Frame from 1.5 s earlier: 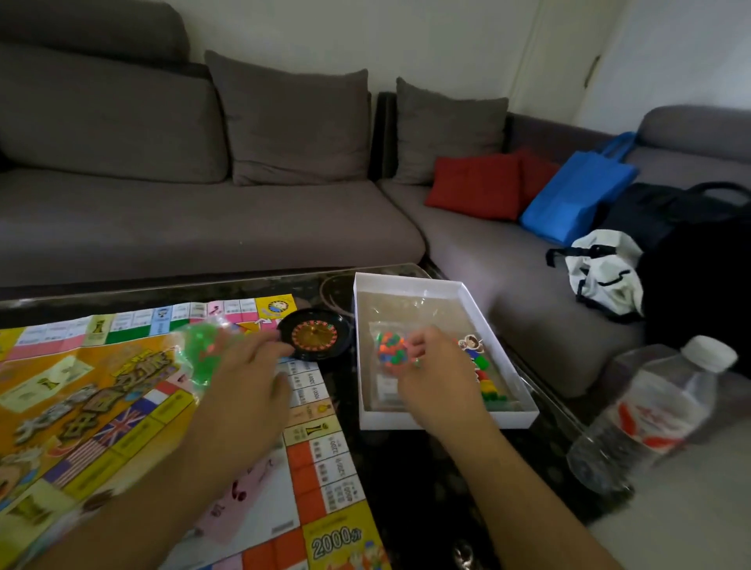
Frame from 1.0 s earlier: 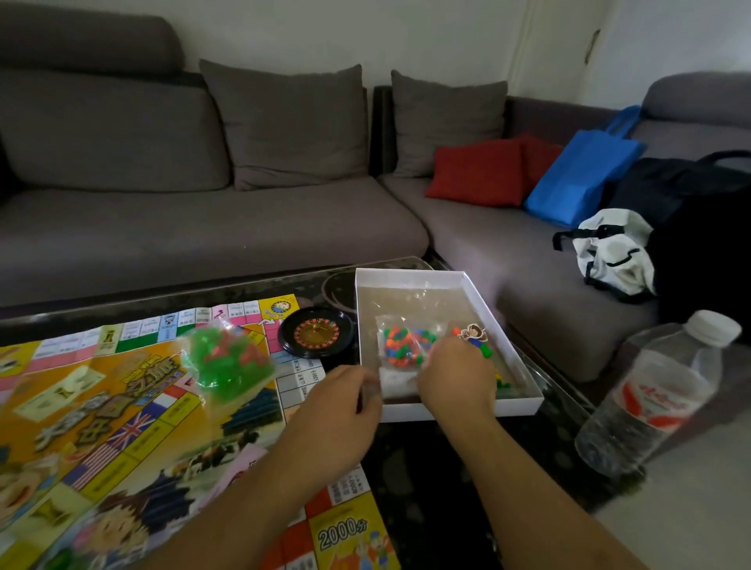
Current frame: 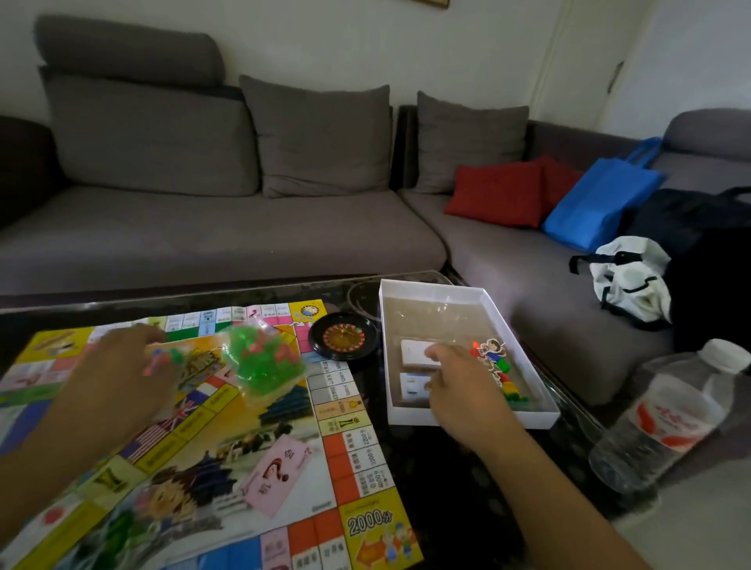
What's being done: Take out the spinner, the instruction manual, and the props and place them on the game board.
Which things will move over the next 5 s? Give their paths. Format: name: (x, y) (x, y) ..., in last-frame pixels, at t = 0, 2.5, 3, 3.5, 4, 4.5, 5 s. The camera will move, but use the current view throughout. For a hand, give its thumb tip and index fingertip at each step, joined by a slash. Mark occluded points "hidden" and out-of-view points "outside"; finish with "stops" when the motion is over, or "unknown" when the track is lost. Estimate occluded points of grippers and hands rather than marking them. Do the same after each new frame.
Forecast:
clear bag of multicolored pieces: (164, 364) (133, 384) stops
stack of bluish play money: (417, 387) outside outside outside outside outside outside
stack of greenish play money: hidden (407, 390) (410, 385) (422, 391) (267, 455) outside outside
left hand: (171, 367)/(163, 349) (92, 490)/(69, 454) (413, 444)/(412, 382) (411, 458)/(408, 384) (258, 407)/(284, 432) outside outside
right hand: (431, 382)/(423, 351) (418, 382)/(413, 382) (413, 384)/(417, 398) (433, 386)/(426, 400) (252, 472)/(248, 442) outside/(33, 567) outside

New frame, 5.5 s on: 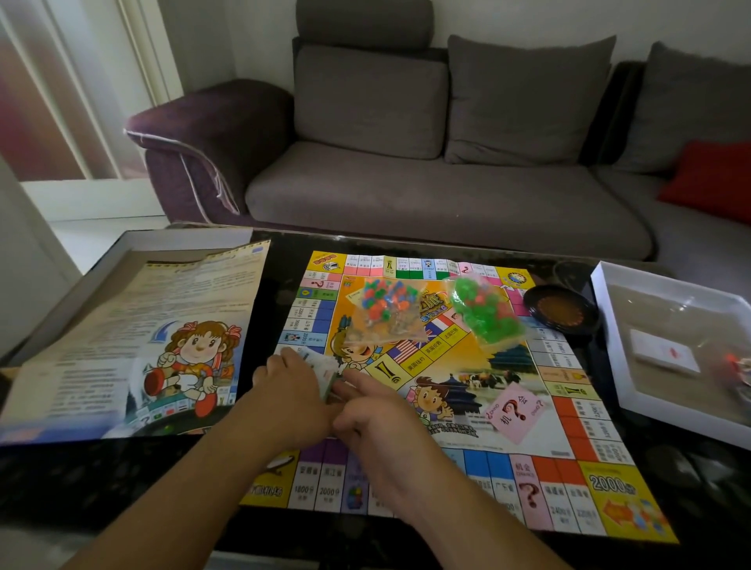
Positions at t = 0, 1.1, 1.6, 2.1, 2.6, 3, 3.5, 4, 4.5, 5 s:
deck of white cards: (664, 351) (664, 351) (664, 351) (658, 351) (657, 348) (656, 352) (650, 350) (655, 341) (656, 317) (674, 377)
left hand: (336, 403)/(290, 356) (317, 429)/(288, 357) (583, 401)/(584, 353) (702, 451)/(694, 375) (698, 458)/(692, 379) (698, 456)/(693, 377) (696, 458)/(692, 377) (693, 461)/(688, 381) (708, 324)/(702, 338) (670, 358)/(704, 376)
right hand: (338, 436)/(322, 391) (304, 378)/(314, 346) (653, 348)/(642, 329) (641, 362)/(655, 351) (638, 363)/(659, 336) (647, 367)/(655, 346) (665, 369)/(656, 344) (668, 358)/(659, 336) (652, 348)/(654, 332) (666, 370)/(660, 350)

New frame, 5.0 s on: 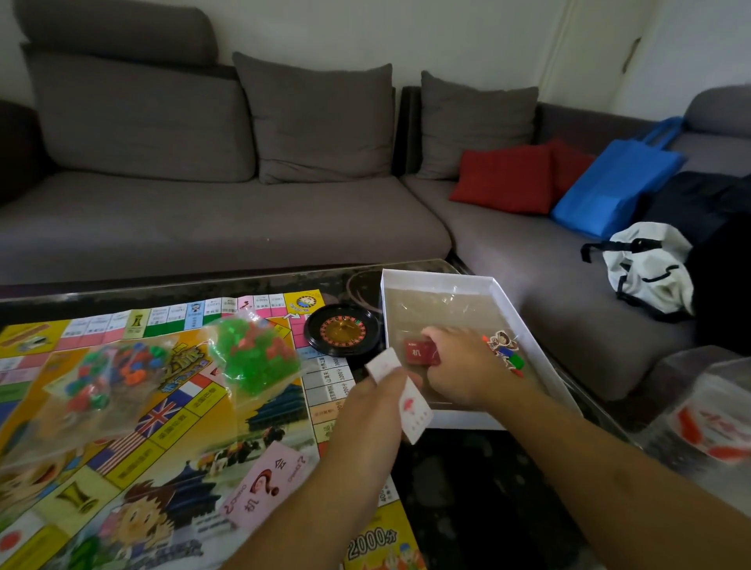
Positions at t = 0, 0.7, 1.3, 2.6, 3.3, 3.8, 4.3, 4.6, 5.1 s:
deck of white cards: (401, 395) (409, 400) (399, 388) (125, 463) (71, 539) (64, 542) (57, 545) stops
deck of red cards: (422, 351) (417, 350) (421, 329) (60, 409) outside hidden hidden hidden hidden
left hand: (400, 372)/(424, 386) (406, 366)/(422, 382) (399, 367)/(417, 372) (102, 447)/(97, 401) unknown
right hand: (427, 372)/(422, 352) (430, 361)/(420, 350) (412, 341)/(427, 343) (81, 503)/(97, 429) outside unknown

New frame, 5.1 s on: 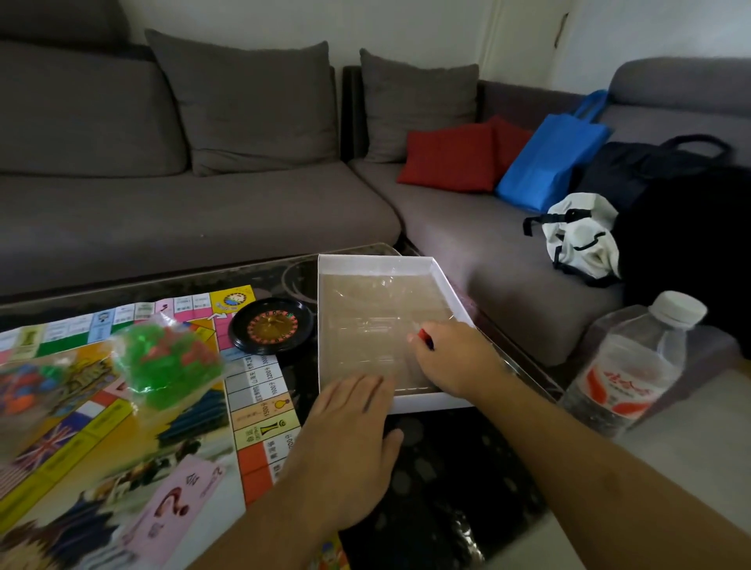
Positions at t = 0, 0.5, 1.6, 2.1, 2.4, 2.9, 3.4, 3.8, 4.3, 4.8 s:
white game box tray: (391, 330) (391, 330) (391, 330) (391, 330) (391, 330) (391, 330) (391, 330) (391, 330) (394, 329) (407, 307)
bunch of small colorful pawns and dice: (444, 369) (444, 369) hidden (431, 362) (437, 353) (424, 341) (311, 447) hidden hidden hidden
left hand: (407, 417)/(399, 358) (407, 419)/(398, 363) (245, 415)/(264, 393) (398, 423)/(391, 363) (404, 428)/(396, 365) (340, 415)/(357, 360) (278, 442)/(304, 404) (380, 412)/(379, 356) (362, 408)/(383, 377) (392, 366)/(402, 351)
right hand: (414, 332)/(425, 355) (465, 276)/(448, 300) (397, 323)/(383, 326) (416, 351)/(426, 372) (424, 343)/(437, 372) (404, 326)/(395, 356) (303, 460)/(299, 433) (432, 361)/(436, 389) (422, 352)/(429, 382) (436, 333)/(426, 382)

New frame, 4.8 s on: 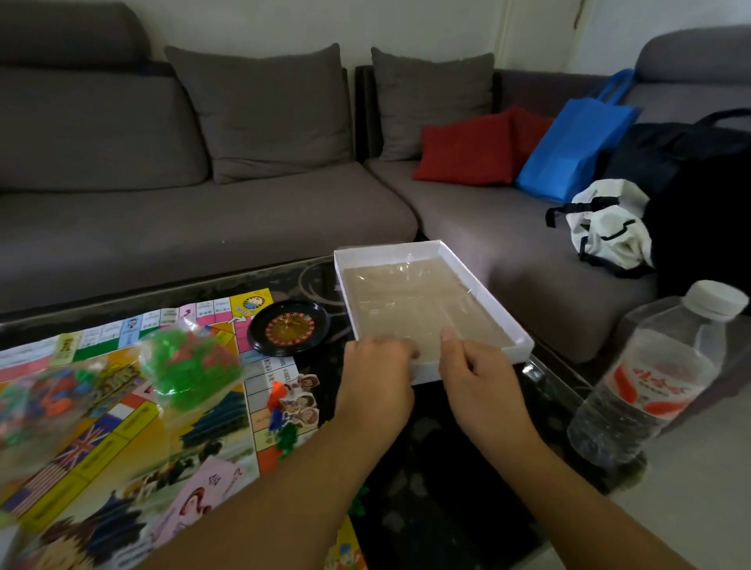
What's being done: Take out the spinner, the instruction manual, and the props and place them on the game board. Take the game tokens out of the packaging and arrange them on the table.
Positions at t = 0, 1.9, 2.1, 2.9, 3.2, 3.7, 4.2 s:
character token with red base: (297, 383) (297, 383) (297, 383) (283, 389) (281, 378) (421, 403) (430, 408)
character token with orange base: (292, 402) (292, 402) (292, 402) (285, 404) (289, 379) (441, 410) (453, 423)
right hand: (448, 332)/(439, 381) (294, 375)/(267, 391) (284, 376)/(263, 391) (295, 404)/(283, 372) (288, 379)/(282, 392) (433, 409)/(433, 416) (458, 428)/(447, 435)

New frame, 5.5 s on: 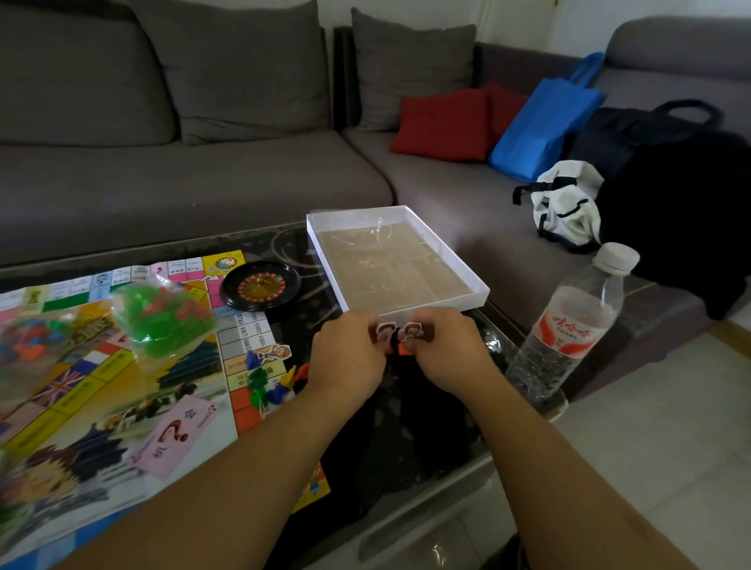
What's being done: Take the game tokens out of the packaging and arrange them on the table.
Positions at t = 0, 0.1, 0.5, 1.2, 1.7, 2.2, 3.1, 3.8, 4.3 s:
character token with red base: (385, 337) (382, 345) (374, 354) stops
character token with green base: (258, 382) (258, 382) (256, 384) (251, 387) (392, 315) (422, 348) hidden (420, 352) (420, 352)
character token with blue base: (269, 355) (269, 355) (269, 355) (269, 355) (269, 355) (269, 355) (270, 354) (418, 304) (445, 347)
left hand: (383, 334)/(388, 336) (380, 341)/(384, 336) (318, 340)/(334, 317) (250, 387)/(246, 388) (324, 357)/(321, 329) (217, 348)/(234, 327) (253, 348)/(257, 343) (373, 327)/(370, 315) (272, 347)/(289, 339)
right hand: (409, 341)/(403, 344) (406, 347)/(401, 351) (425, 341)/(411, 312) (318, 374)/(294, 360) (387, 315)/(386, 320) (426, 349)/(427, 357) (376, 322)/(361, 308) (412, 308)/(404, 312) (445, 363)/(445, 357)

